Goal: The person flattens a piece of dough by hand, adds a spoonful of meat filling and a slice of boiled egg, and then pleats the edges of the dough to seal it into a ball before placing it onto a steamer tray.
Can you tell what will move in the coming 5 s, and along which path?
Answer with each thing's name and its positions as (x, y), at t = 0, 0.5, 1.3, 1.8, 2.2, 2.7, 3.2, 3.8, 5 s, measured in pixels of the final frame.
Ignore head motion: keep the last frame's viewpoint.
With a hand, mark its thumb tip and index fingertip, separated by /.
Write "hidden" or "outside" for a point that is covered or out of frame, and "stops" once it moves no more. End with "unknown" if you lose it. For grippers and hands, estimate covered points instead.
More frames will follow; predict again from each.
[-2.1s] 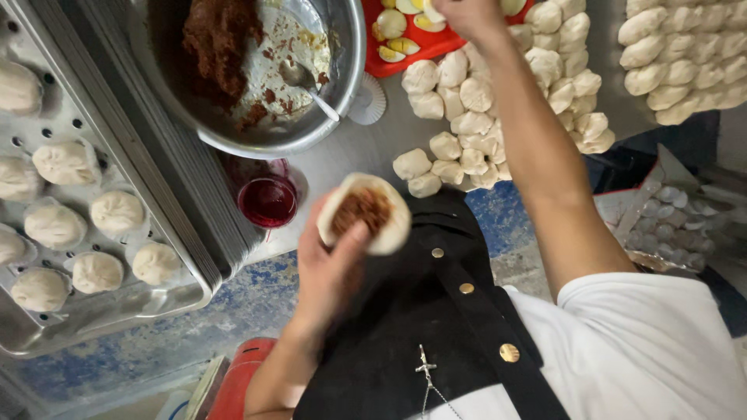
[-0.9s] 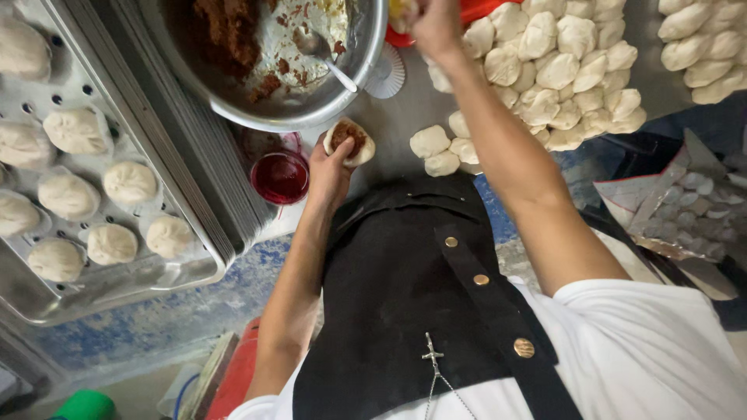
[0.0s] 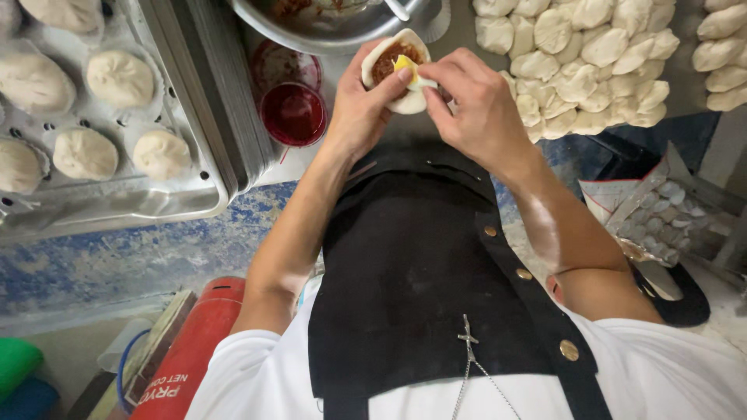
white dough bun: (396, 70) (404, 88) (406, 72) (400, 85) (412, 86) (400, 82) (403, 58) (401, 61) (396, 81)
boiled egg slice: (410, 71) (413, 90) (412, 78) (408, 79) hidden hidden hidden hidden hidden
left hand: (403, 72)/(399, 41) (406, 87)/(410, 49) (413, 92)/(404, 37) (417, 92)/(413, 45) (410, 91)/(425, 46) (388, 94)/(381, 10) (389, 68)/(389, 19) (366, 60)/(383, 18) (343, 77)/(418, 28)
right hand: (426, 90)/(421, 70) (432, 74)/(434, 58) (443, 79)/(448, 41) (429, 88)/(434, 63) (421, 95)/(425, 80) (418, 96)/(422, 69) (405, 88)/(412, 60) (408, 73)/(421, 57) (419, 74)/(417, 64)

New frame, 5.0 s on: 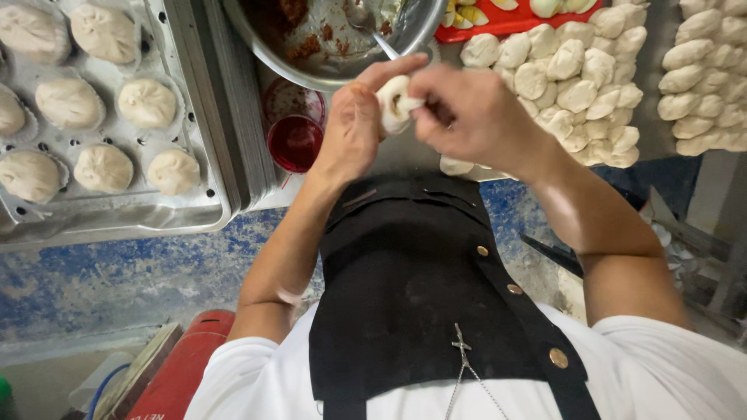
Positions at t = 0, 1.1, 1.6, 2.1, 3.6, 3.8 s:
white dough bun: (397, 104) (386, 77) (396, 102) (458, 115) (388, 133) (417, 120)
white paper liner: hidden hidden hidden hidden (389, 118) (425, 105)
left hand: (354, 94)/(415, 63) (336, 52)/(383, 34) (365, 80)/(402, 73) (420, 98)/(422, 81) (345, 91)/(374, 100) (349, 91)/(376, 108)
right hand: (416, 100)/(414, 91) (409, 80)/(415, 72) (411, 108)/(415, 99) (447, 130)/(463, 95) (389, 152)/(392, 119) (412, 143)/(425, 114)

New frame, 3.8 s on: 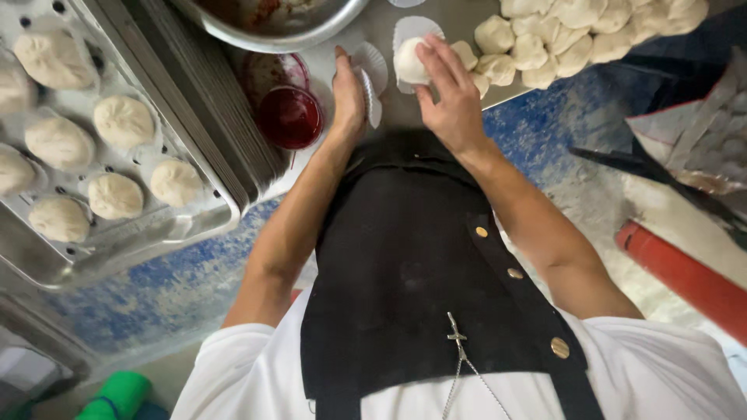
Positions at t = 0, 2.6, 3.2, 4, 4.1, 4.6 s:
white dough bun: hidden (343, 40) (355, 15) (331, 76) (323, 77) (292, 35)
white paper liner: (417, 41) (425, 59) stops
left hand: (338, 51)/(372, 62) outside (348, 8)/(365, 5) (322, 69)/(332, 58) (312, 69)/(320, 59) (281, 30)/(293, 21)
right hand: (417, 90)/(421, 52) outside outside outside outside outside

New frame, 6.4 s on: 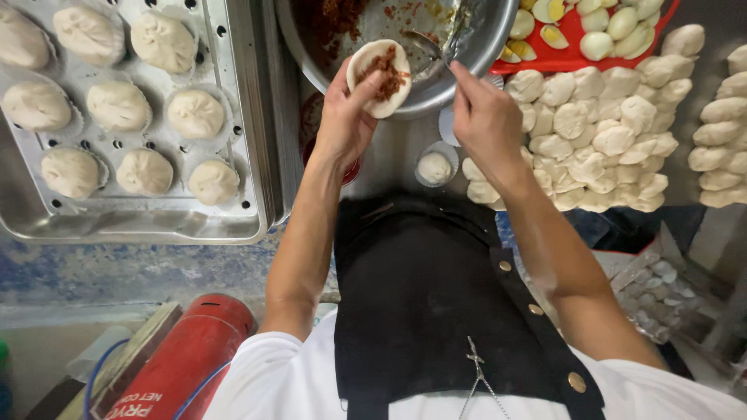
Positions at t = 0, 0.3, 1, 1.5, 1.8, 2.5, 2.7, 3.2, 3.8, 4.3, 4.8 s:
white dough bun: (379, 78) (373, 78) (413, 83) (463, 93) (459, 104) (453, 137) (434, 103) (452, 100) (492, 125) (455, 144) (452, 153)
boiled egg slice: hidden hidden hidden (486, 100) (472, 109) (453, 138) (433, 101) (444, 105) hidden hidden hidden
metal spoon: (435, 51) (430, 62) (433, 71) stops
spoonful of meat filling: (384, 76) (374, 75) (416, 81) (471, 83) (461, 94) (439, 131) (447, 92) (466, 87) hidden hidden hidden
left hand: (377, 78)/(379, 56) (375, 79)/(375, 55) (406, 89)/(412, 56) (459, 91)/(467, 69) (467, 108)/(468, 79) (460, 141)/(466, 105) (438, 111)/(432, 71) (452, 116)/(438, 78) (478, 139)/(483, 97) (450, 143)/(476, 118) (443, 156)/(466, 126)
right hand: (460, 89)/(455, 65) (446, 79)/(448, 70) unknown

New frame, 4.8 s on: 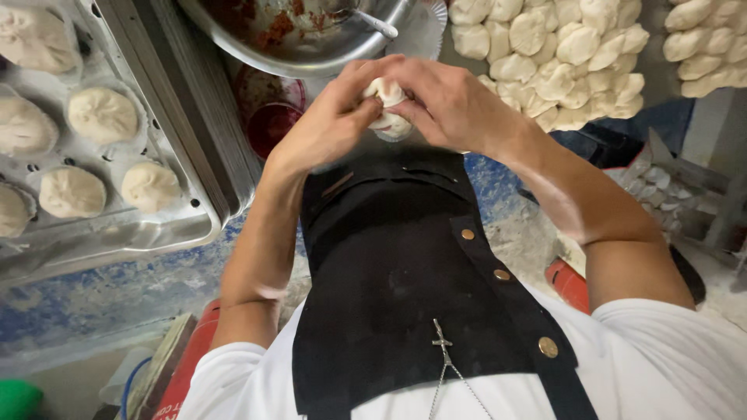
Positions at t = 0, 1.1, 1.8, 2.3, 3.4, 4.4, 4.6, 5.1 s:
white dough bun: (386, 96) (383, 74) (380, 106) (362, 100) (404, 116) (442, 73) stops
white paper liner: hidden hidden hidden hidden (410, 88) (437, 74) (442, 61) (438, 70)
left hand: (378, 102)/(398, 62) (337, 67)/(348, 17) (350, 88)/(397, 55) (319, 73)/(364, 65) (379, 87)/(382, 74) (381, 49)/(405, 48) (375, 36)/(407, 47) (384, 49)/(406, 60)
right hand: (394, 107)/(390, 80) (379, 92)/(385, 70) (397, 102)/(394, 88) (389, 102)/(394, 91) (394, 132)/(403, 93) (433, 83)/(457, 49) (442, 69)/(470, 37) (435, 75)/(456, 45)

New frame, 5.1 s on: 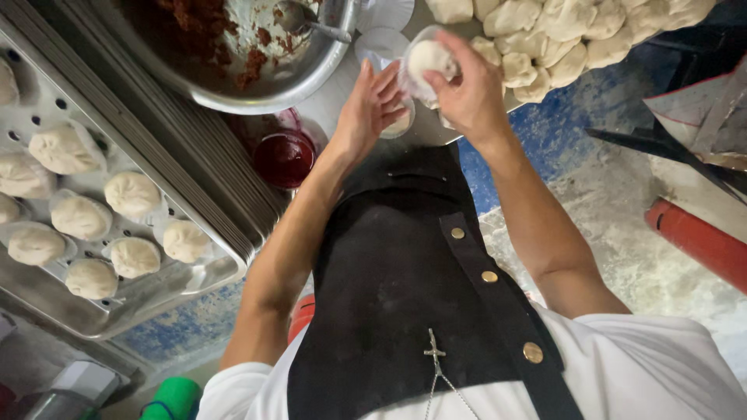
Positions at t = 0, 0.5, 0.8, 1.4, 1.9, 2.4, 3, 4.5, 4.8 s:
white dough bun: (431, 62) (436, 48) stops
white dough piece: hidden hidden (496, 20) (427, 53) (345, 93) (334, 82) (322, 69) (300, 138) (297, 151)
metal spoon: (310, 24) (310, 24) (310, 24) (310, 24) (310, 24) (310, 24) (310, 24) (310, 24) (297, 7)
white paper liner: (424, 65) (436, 49) stops
left hand: (362, 64)/(397, 59) (391, 54)/(401, 40) outside (276, 57)/outside (250, 39)/outside (316, 32)/(356, 59) (280, 62)/(318, 39) (292, 140)/(306, 117) (285, 152)/(294, 132)

